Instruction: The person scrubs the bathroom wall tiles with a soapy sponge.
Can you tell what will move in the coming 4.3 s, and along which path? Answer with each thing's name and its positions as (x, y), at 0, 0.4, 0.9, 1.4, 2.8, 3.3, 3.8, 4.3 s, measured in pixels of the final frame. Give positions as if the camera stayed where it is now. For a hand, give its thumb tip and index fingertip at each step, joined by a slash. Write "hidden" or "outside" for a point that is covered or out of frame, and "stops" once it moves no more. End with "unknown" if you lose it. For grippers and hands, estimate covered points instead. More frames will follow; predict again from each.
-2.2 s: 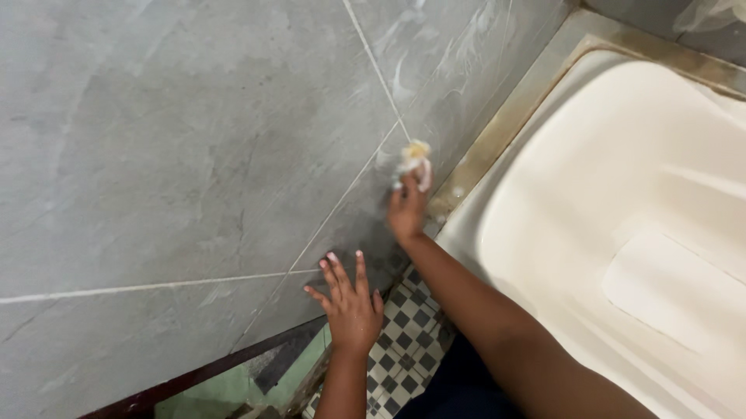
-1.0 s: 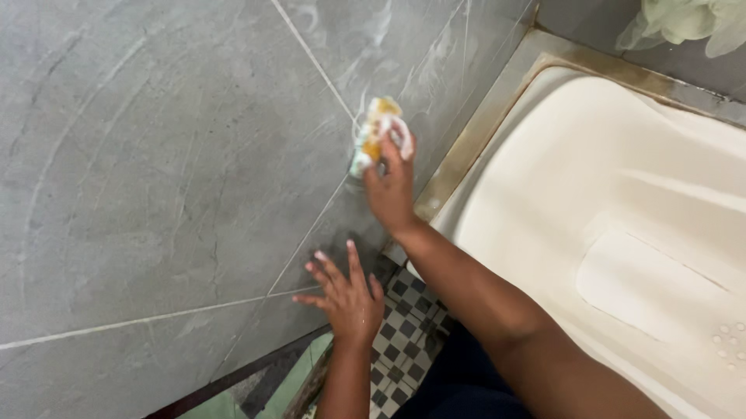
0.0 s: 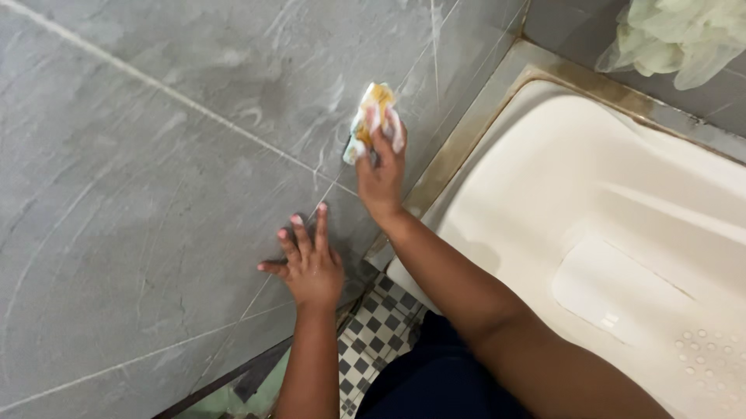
soapy yellow scrubbing sponge: (372, 121) (403, 112) (409, 100) (434, 137) (392, 171) (394, 143) (406, 117) (404, 120)
left hand: (323, 247)/(323, 211) (318, 252)/(322, 225) (320, 250)/(317, 223) (324, 252)/(326, 227) stops
right hand: (369, 154)/(379, 130) (394, 137)/(407, 113) (402, 125)/(414, 101) (440, 132)/(434, 136) (389, 181)/(408, 160) (388, 166)/(403, 141) (399, 138)/(413, 114) (390, 146)/(411, 122)

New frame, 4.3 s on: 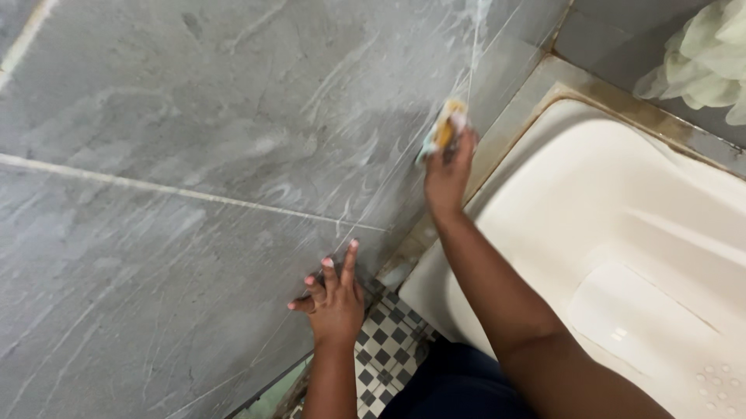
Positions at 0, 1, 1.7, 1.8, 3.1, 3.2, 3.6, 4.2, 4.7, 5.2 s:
soapy yellow scrubbing sponge: (444, 130) (465, 105) (398, 210) (401, 206) (446, 164) (421, 207) (449, 167) (424, 204) (420, 187) (412, 186)
right hand: (427, 158)/(451, 133) (451, 131)/(473, 100) (396, 217)/(419, 194) (397, 215)/(418, 193) (439, 182)/(451, 160) (413, 225)/(428, 200) (442, 188)/(450, 167) (413, 224)/(427, 203) (416, 204)/(427, 183) (400, 211)/(407, 187)

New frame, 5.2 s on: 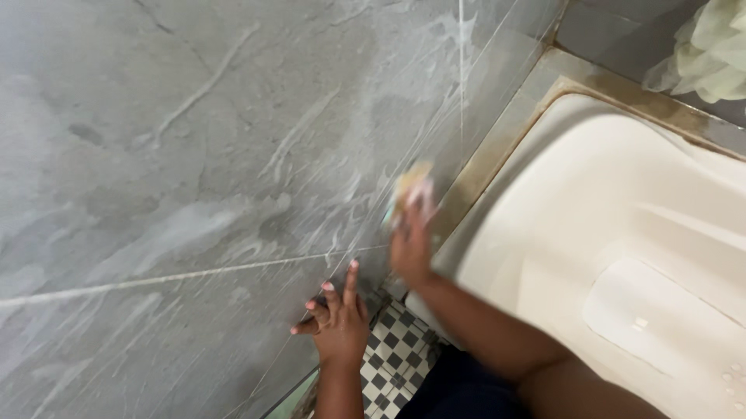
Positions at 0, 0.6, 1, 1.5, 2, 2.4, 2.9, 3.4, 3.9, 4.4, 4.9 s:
soapy yellow scrubbing sponge: (410, 194) (390, 211) (369, 237) (398, 230) (415, 212) (425, 190) (459, 143) (434, 195) (428, 205) (411, 221) (405, 225)
right hand: (399, 221)/(405, 195) (384, 231)/(381, 212) (378, 264)/(365, 247) (383, 247)/(383, 232) (408, 228)/(410, 212) (409, 206)/(420, 181) (447, 157)/(460, 129) (430, 197)/(443, 176) (420, 216)/(433, 194) (407, 234)/(414, 212) (397, 232)/(412, 210)

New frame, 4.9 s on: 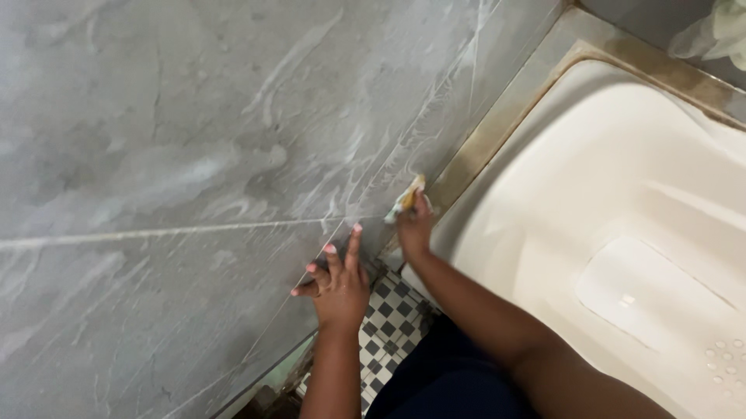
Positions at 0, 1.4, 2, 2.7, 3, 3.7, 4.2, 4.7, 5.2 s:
soapy yellow scrubbing sponge: (407, 198) (436, 118) (437, 129) (414, 191) (384, 182) (398, 176) (386, 186) (400, 155) (381, 157)
left hand: (356, 256)/(360, 230) (362, 257)/(363, 232) (360, 250)/(361, 224) (364, 254)/(364, 227) (368, 285)/(355, 252) (287, 329)/(244, 316) (276, 300)/(253, 286) (273, 304)/(252, 295) (267, 311)/(252, 302)
right hand: (398, 204)/(415, 182) (428, 144)/(439, 111) (431, 155)/(448, 126) (406, 203)/(425, 182) (382, 206)/(395, 175) (388, 181)/(407, 151) (375, 189)/(398, 158) (397, 168)/(418, 138) (372, 183)/(388, 152)

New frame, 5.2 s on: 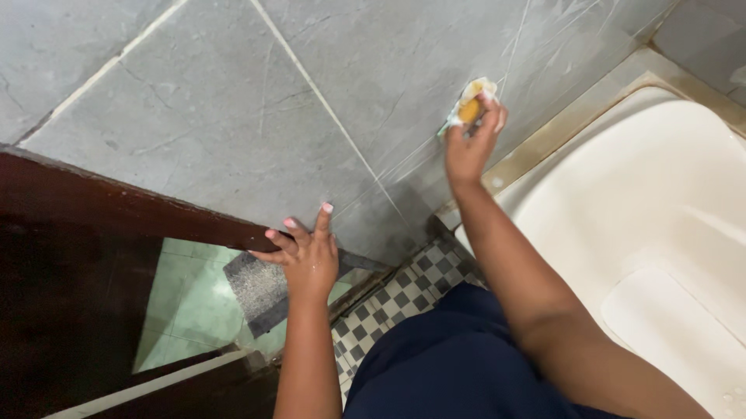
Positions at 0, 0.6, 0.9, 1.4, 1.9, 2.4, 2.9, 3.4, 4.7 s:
soapy yellow scrubbing sponge: (470, 107) (353, 199) (338, 179) (332, 201) (443, 142) (461, 131) (449, 151) (429, 174) (353, 209)
left hand: (328, 226)/(328, 203) (329, 237)/(312, 221) (324, 245)/(308, 230) (330, 248)/(311, 233) (348, 236)/(322, 216) (345, 231)/(331, 210) (345, 229)/(333, 203) (348, 230)/(332, 202) (320, 240)/(333, 212)
right hand: (455, 130)/(477, 104) (355, 209)/(350, 204) (353, 205)/(344, 198) (344, 219)/(331, 219) (428, 162)/(436, 148) (447, 154)/(460, 134) (433, 170)/(454, 151) (421, 187)/(443, 165) (363, 223)/(354, 224)

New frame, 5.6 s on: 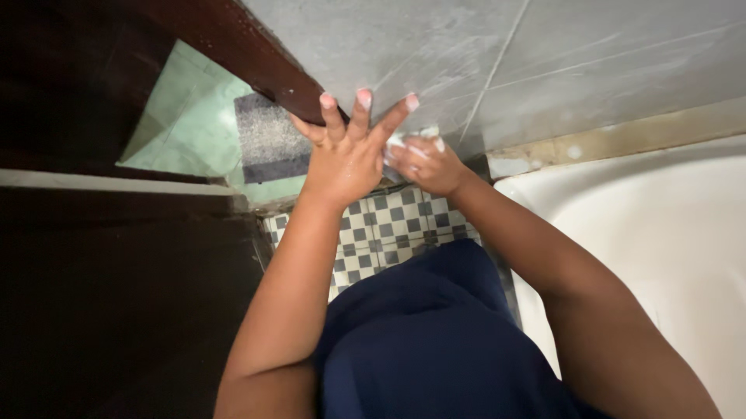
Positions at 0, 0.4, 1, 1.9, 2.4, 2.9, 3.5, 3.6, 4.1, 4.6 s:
soapy yellow scrubbing sponge: (414, 141) (411, 146) (415, 158) (441, 134) (431, 136) (423, 143) (408, 138) (408, 128) (415, 130) (439, 112)
left hand: (364, 130)/(409, 109) (369, 131)/(413, 112) (368, 132)/(411, 108) (372, 137)/(405, 101) (373, 143)/(400, 105) stops
right hand: (404, 166)/(390, 156) (402, 174)/(391, 168) (429, 179)/(416, 175) (445, 151)/(430, 145) (435, 148)/(420, 141) (429, 159)/(406, 152) (399, 164)/(389, 154) (392, 161)/(387, 155) (414, 161)/(396, 151) (442, 141)/(426, 136)

